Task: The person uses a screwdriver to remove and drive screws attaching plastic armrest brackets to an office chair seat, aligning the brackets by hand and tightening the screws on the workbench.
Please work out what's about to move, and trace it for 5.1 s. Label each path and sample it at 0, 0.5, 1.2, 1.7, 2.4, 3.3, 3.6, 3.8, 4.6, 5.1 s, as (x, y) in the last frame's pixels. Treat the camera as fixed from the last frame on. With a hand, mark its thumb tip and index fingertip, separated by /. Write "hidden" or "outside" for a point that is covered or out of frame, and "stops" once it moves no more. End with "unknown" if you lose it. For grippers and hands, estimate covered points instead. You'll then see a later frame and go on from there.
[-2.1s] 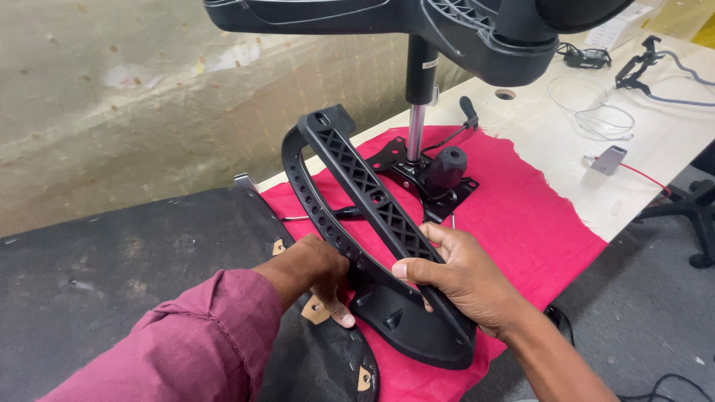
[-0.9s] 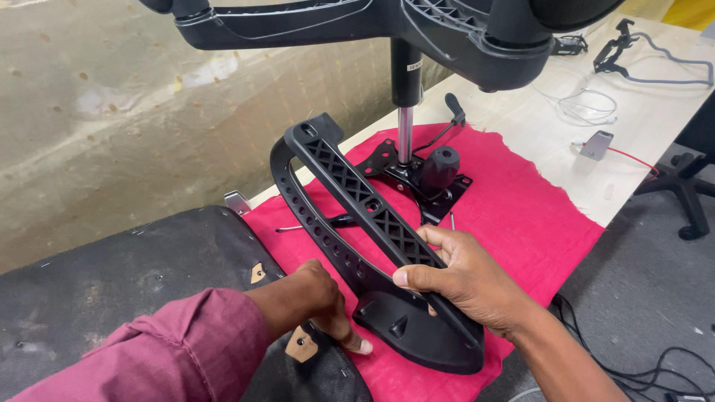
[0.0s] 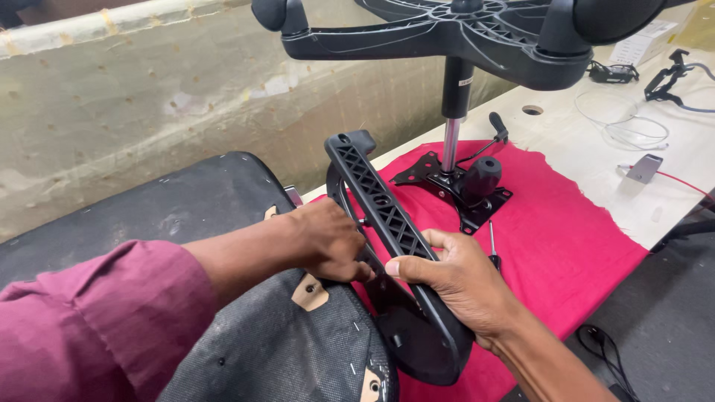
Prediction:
black plastic lattice armrest bracket: (385, 219) (384, 229) (385, 238) (356, 240) (300, 245) (304, 280) (297, 292) (300, 293) (301, 289) (317, 277)
black office chair seat: (184, 279) (196, 276) (139, 325) (158, 338) (126, 351) (129, 386) (128, 400) outside (127, 395) (142, 385)
left hand: (368, 275)/(331, 257) (356, 259)/(333, 246) (297, 175)/(291, 176) outside outside outside outside outside outside outside
right hand: (392, 265)/(393, 256) (405, 273)/(373, 259) (387, 297)/(370, 290) (373, 298)/(360, 297) (335, 327)/(308, 264) (322, 348)/(315, 267) (306, 365)/(294, 267) (319, 371)/(294, 270) (323, 380)/(309, 268) (320, 331)/(333, 280)

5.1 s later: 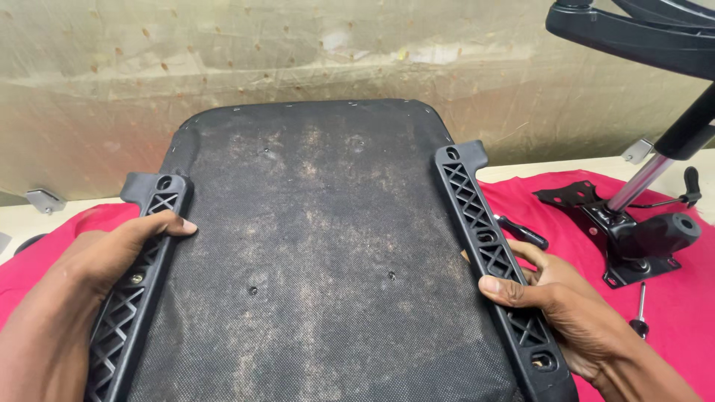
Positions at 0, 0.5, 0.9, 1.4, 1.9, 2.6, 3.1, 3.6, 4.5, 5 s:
black office chair seat: (318, 257) (314, 260) (314, 255) (315, 249) (321, 221) stops
left hand: (183, 229)/(167, 254) (180, 229)/(172, 249) (178, 228)/(171, 245) (180, 222)/(160, 252) (410, 212)/(402, 223) (476, 251)/(442, 225) (489, 252)/(452, 214) (487, 256)/(453, 222) (454, 339)/(455, 321) (477, 223)/(485, 205)
right hand: (486, 284)/(489, 249) (493, 268)/(472, 242) (509, 290)/(486, 243) (516, 297)/(488, 241) (517, 298)/(491, 236) (521, 303)/(502, 230) (522, 304)/(497, 224) (514, 303)/(495, 223) (514, 300)/(491, 226) (514, 303)/(495, 229)

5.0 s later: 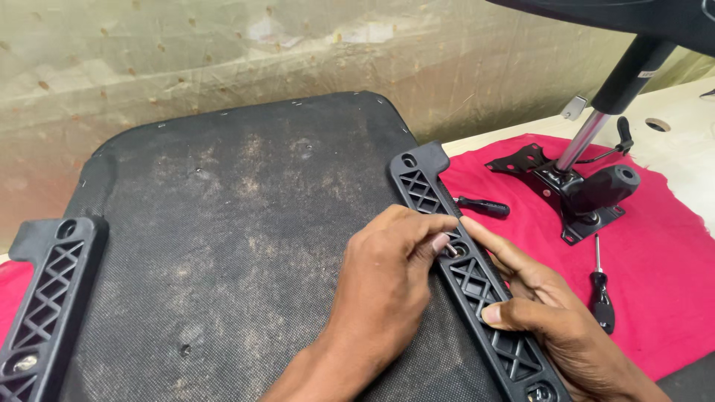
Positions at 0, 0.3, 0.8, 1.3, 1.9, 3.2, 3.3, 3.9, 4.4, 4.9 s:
black plastic lattice armrest bracket: (459, 254) (466, 259) (462, 254) (467, 265) (468, 263) (468, 266) (466, 265) (459, 265) (459, 261) (462, 258)
left hand: (442, 238)/(449, 215) (450, 254)/(464, 245) (471, 267)/(450, 235) (479, 257)/(474, 242) (468, 251)/(456, 245) (468, 248)/(469, 245) (451, 256)/(471, 246) (492, 239)/(457, 230) (494, 232)/(461, 226) (500, 227)/(464, 221)
right hand: (491, 316)/(462, 231) (492, 317)/(467, 233) (495, 317)/(465, 233) (494, 323)/(468, 235) (496, 315)/(463, 232) (496, 318)/(466, 226) (492, 315)/(467, 231) (488, 314)/(475, 242) (512, 300)/(488, 258) (580, 308)/(617, 305)

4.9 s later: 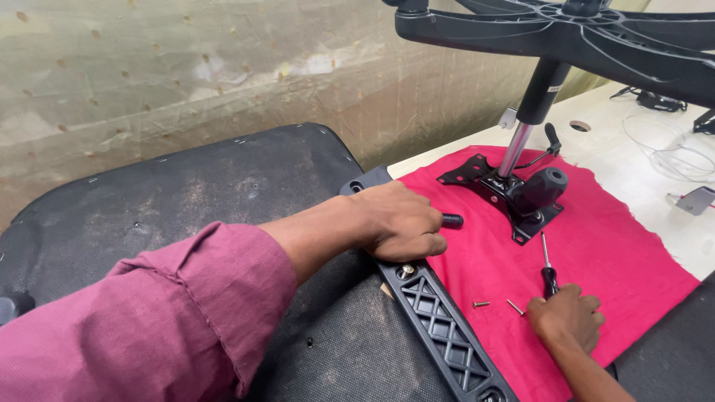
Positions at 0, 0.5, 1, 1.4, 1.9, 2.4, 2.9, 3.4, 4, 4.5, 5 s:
black-handled screwdriver: (550, 276) (561, 198) (585, 191) (537, 194) (501, 172) (472, 165) (473, 171) (482, 168) (475, 163) (464, 170) (469, 167)
right hand: (537, 302)/(568, 294) (570, 196)/(613, 180) (646, 159)/(689, 100) (565, 157)/(624, 96) (494, 148)/(545, 50) (449, 147)/(470, 51) (432, 153)/(458, 51) (467, 127)/(478, 46) (450, 117)/(471, 41) (447, 115)/(463, 55) (474, 119)/(477, 48)

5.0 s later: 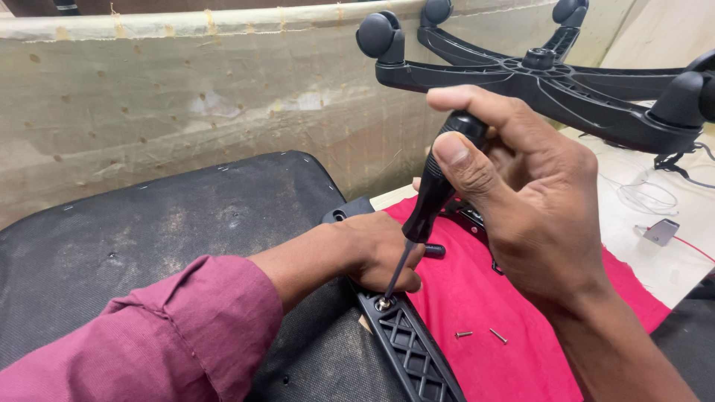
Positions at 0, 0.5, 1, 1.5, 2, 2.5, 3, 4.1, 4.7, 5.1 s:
black-handled screwdriver: (427, 208) (421, 206) (420, 211) (420, 213) (418, 215) (417, 219) (411, 227) (417, 221) (418, 222) (418, 226)
left hand: (411, 284)/(389, 275) (423, 303)/(387, 282) (430, 305)/(385, 285) (433, 305)/(387, 286) (438, 307)/(389, 285) (435, 307)/(397, 285) (433, 313)/(390, 288) (437, 307)/(380, 286) (438, 308)/(384, 287) (434, 314)/(386, 290)
right hand: (436, 161)/(438, 99) (416, 170)/(432, 107) (430, 168)/(434, 103) (430, 181)/(430, 106) (409, 193)/(428, 119) (385, 191)/(405, 120) (382, 203)/(400, 130) (422, 185)/(420, 114) (427, 189)/(426, 106) (439, 196)/(425, 105)

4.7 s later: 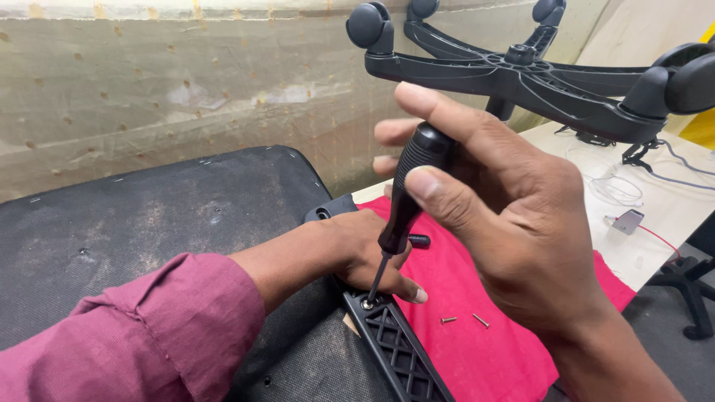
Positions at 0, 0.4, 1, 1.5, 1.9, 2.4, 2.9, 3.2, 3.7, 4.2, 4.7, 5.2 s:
black plastic lattice armrest bracket: (373, 312) (376, 313) (370, 307) (369, 305) (364, 309) (357, 310) (360, 309) (365, 302) (373, 301) (370, 302) stops
black-handled screwdriver: (402, 213) (402, 217) (406, 210) (398, 208) (394, 216) (381, 221) (386, 221) (395, 210) (391, 218) (393, 214) (378, 215) (380, 213)
small silver screw: (369, 304) (372, 304) (377, 297) (376, 294) (372, 298) (371, 298) (376, 295) (378, 289) (380, 289) (375, 290) (368, 286) (371, 281)
left hand: (422, 302)/(369, 281) (418, 307)/(371, 284) (413, 295)/(373, 274) (414, 292)/(369, 273) (412, 292)/(367, 274) (410, 288)/(356, 282) (415, 292)/(364, 271) (423, 283)/(351, 264) (433, 277)/(365, 267) (428, 281)/(363, 271) (425, 284)/(362, 270) (425, 286)/(362, 270)
right hand: (410, 180)/(411, 96) (423, 186)/(409, 95) (409, 172)/(409, 85) (409, 175)/(403, 107) (393, 188)/(385, 114) (365, 207)/(367, 129) (386, 203)/(374, 124) (385, 192)/(394, 111) (374, 199)/(381, 126) (373, 186)/(389, 121) (376, 195)/(370, 129) (384, 205)/(370, 128)

